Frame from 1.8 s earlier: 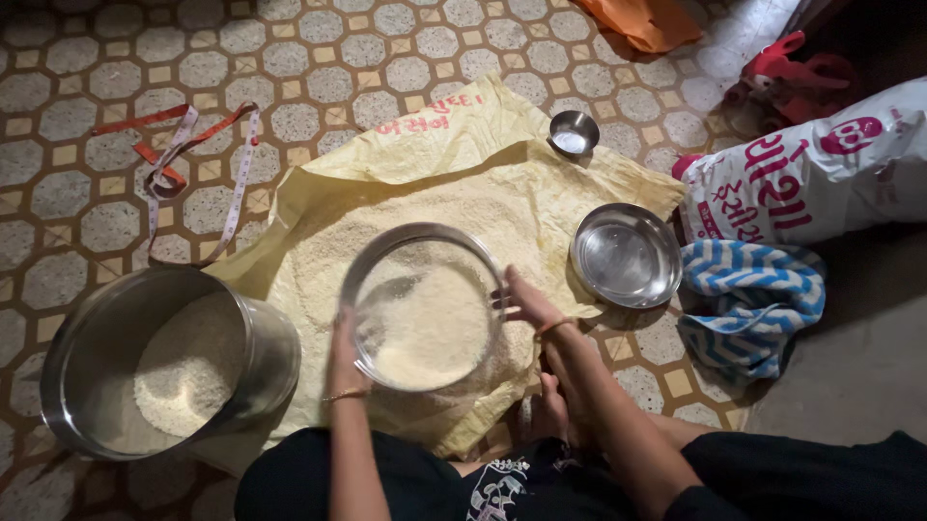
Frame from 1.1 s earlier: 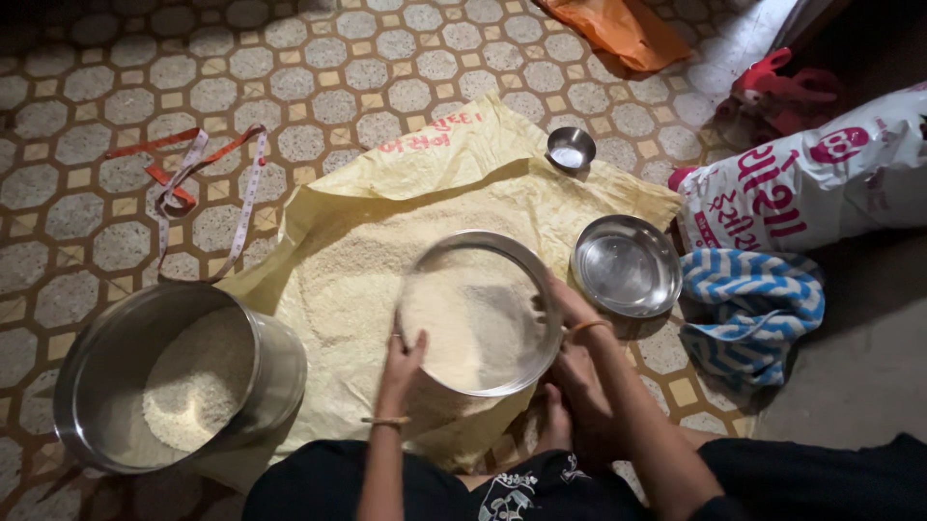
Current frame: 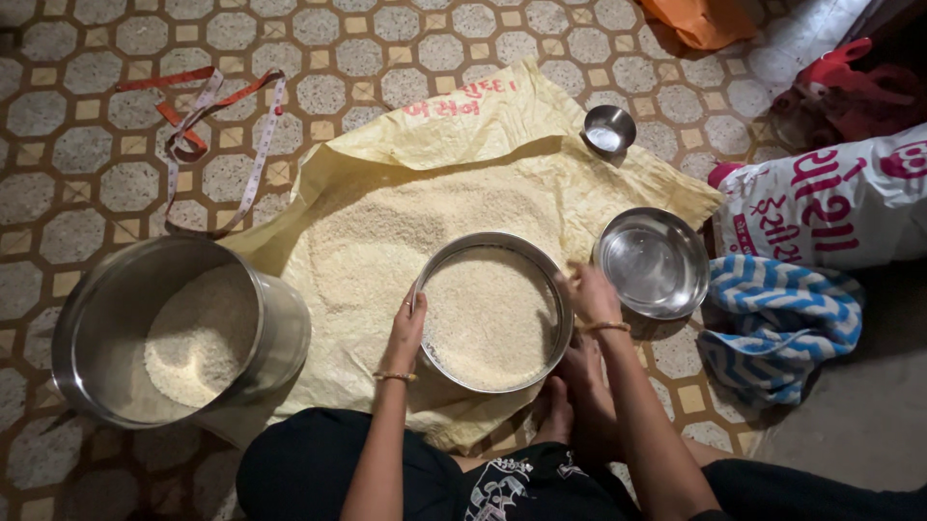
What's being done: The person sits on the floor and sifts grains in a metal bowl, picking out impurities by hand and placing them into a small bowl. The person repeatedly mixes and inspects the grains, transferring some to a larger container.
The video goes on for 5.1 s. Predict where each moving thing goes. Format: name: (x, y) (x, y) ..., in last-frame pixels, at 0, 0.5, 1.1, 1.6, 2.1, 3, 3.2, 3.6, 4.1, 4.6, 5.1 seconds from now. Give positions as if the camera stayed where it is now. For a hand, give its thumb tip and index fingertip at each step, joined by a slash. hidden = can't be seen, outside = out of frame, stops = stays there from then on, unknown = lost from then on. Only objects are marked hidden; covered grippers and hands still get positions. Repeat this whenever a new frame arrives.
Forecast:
round metal sieve with grains: (491, 311) (503, 318) (507, 320) stops
left hand: (422, 294)/(421, 282) (434, 300)/(431, 273) (440, 311)/(435, 277) (438, 308)/(433, 277) (440, 310)/(437, 277) (442, 308)/(440, 278) stops
right hand: (558, 280)/(571, 267) (441, 344)/(438, 315) (438, 333)/(436, 308) (520, 282)/(519, 279) (477, 335)/(465, 327) (510, 291)/(507, 298) (534, 279)/(540, 276) (514, 279)/(514, 275) (532, 267)/(535, 262) (634, 232)/(638, 223) (459, 330)/(472, 292)

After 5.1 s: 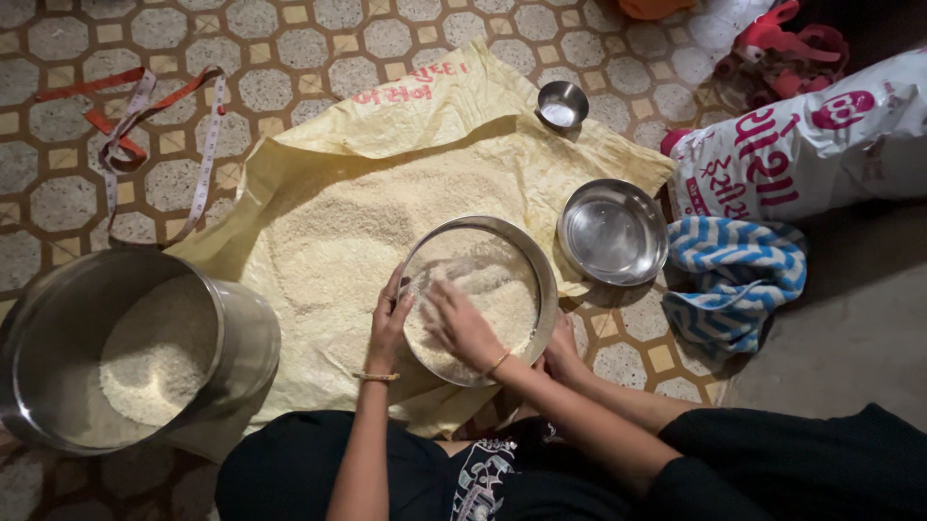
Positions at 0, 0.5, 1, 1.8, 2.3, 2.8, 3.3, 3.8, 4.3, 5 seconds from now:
left hand: (412, 297)/(402, 266) (408, 296)/(401, 266) (388, 295)/(401, 268) (412, 302)/(403, 271) (400, 297)/(401, 271) (405, 297)/(404, 271) stops
right hand: (427, 321)/(435, 282) (461, 297)/(464, 270) (421, 339)/(420, 332) (487, 261)/(488, 251) (451, 318)/(441, 314) (447, 295)/(448, 290) (476, 279)/(476, 274) (449, 295)/(453, 292) (527, 243)/(527, 237) (456, 332)/(442, 325)

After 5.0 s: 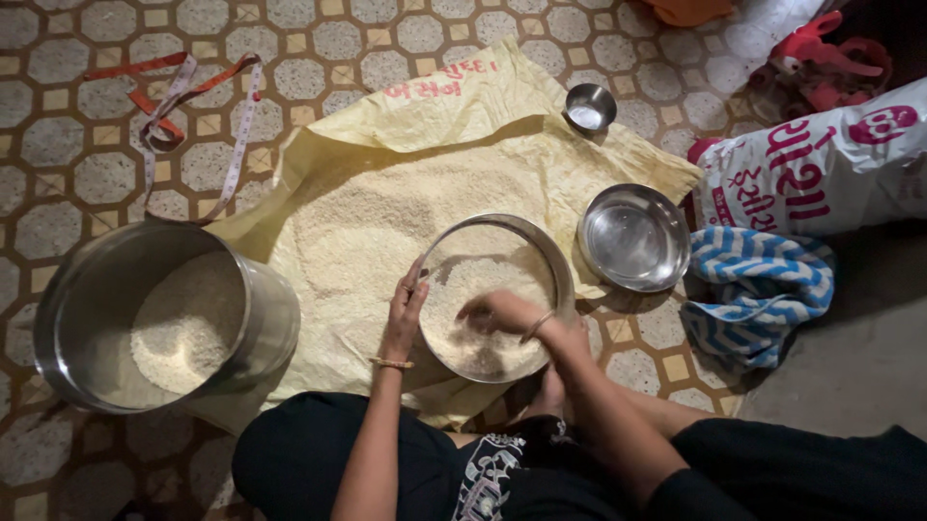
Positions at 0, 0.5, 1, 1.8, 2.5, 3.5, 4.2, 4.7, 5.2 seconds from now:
right hand: (471, 324)/(457, 317) (503, 264)/(493, 242) (486, 284)/(468, 258) (535, 288)/(533, 287) (514, 293)/(505, 297) (494, 264)/(484, 251) (483, 282)/(469, 271) (443, 269)/(434, 260) (487, 303)/(491, 310)

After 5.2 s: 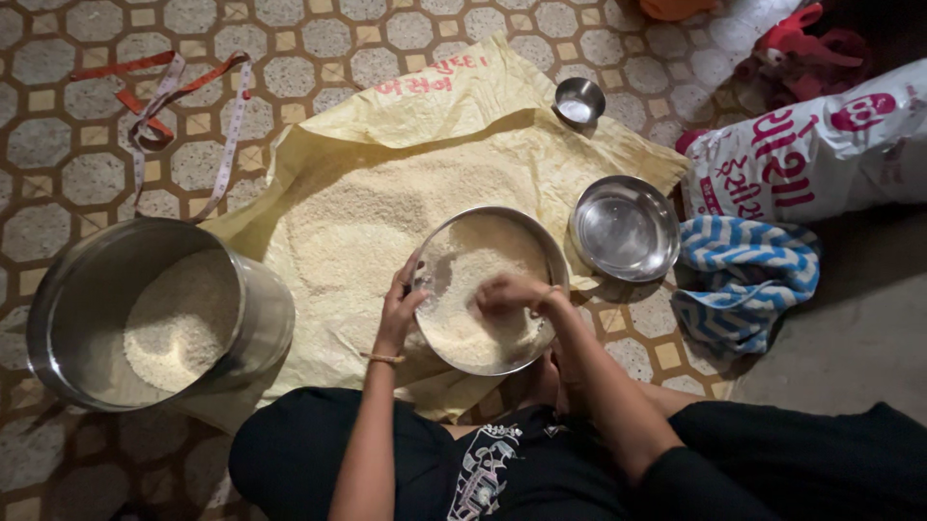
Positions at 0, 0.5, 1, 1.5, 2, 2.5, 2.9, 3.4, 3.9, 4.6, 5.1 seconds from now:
right hand: (478, 298)/(482, 306) (505, 279)/(497, 277) (522, 282)/(525, 278) (466, 331)/(461, 329) (455, 325)/(449, 322) (507, 259)/(495, 248) (471, 286)/(465, 279) (526, 278)/(515, 277) (525, 312)/(529, 313) (498, 328)/(505, 334) (485, 342)/(484, 347)

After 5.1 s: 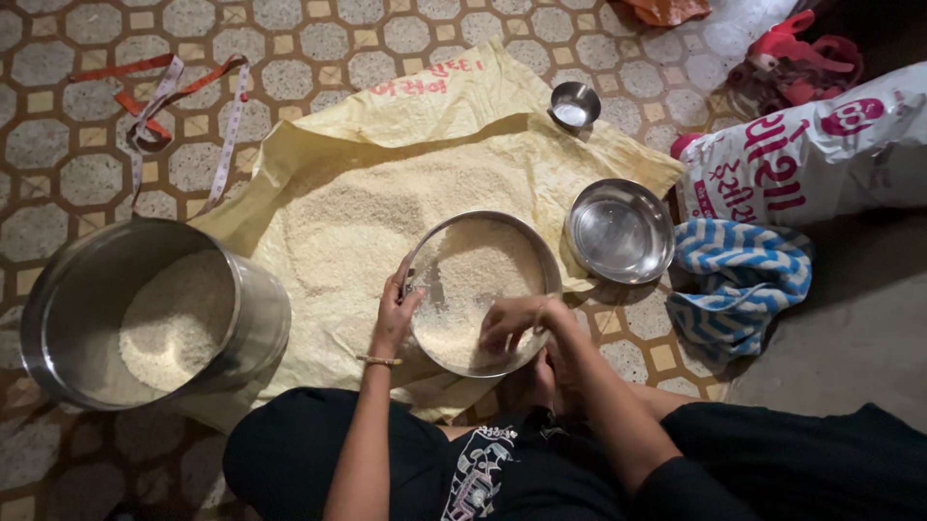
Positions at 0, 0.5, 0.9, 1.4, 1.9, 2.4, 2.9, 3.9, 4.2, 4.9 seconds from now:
right hand: (484, 342)/(483, 347) (480, 285)/(468, 278) (446, 317)/(423, 297) (498, 275)/(480, 263) (459, 324)/(450, 315) (479, 307)/(477, 312) (476, 306)/(479, 314) (494, 260)/(489, 237) (466, 346)/(456, 347) (508, 254)/(513, 236)

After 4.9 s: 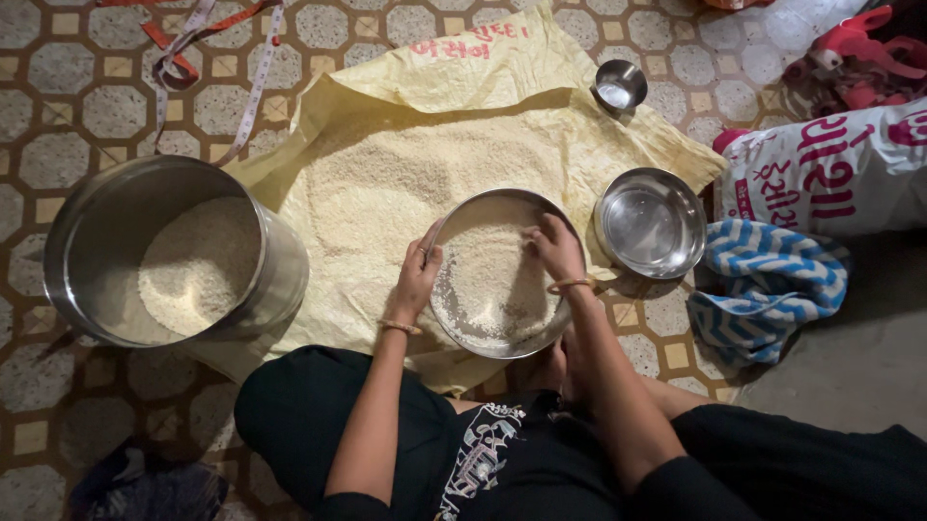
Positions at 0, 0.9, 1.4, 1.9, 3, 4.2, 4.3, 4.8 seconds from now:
right hand: (537, 230)/(543, 213) (456, 311)/(454, 300) (534, 268)/(522, 262) (468, 255)/(475, 221) (486, 261)/(485, 233) (504, 232)/(511, 210) (503, 226)/(508, 208) (450, 295)/(444, 285)

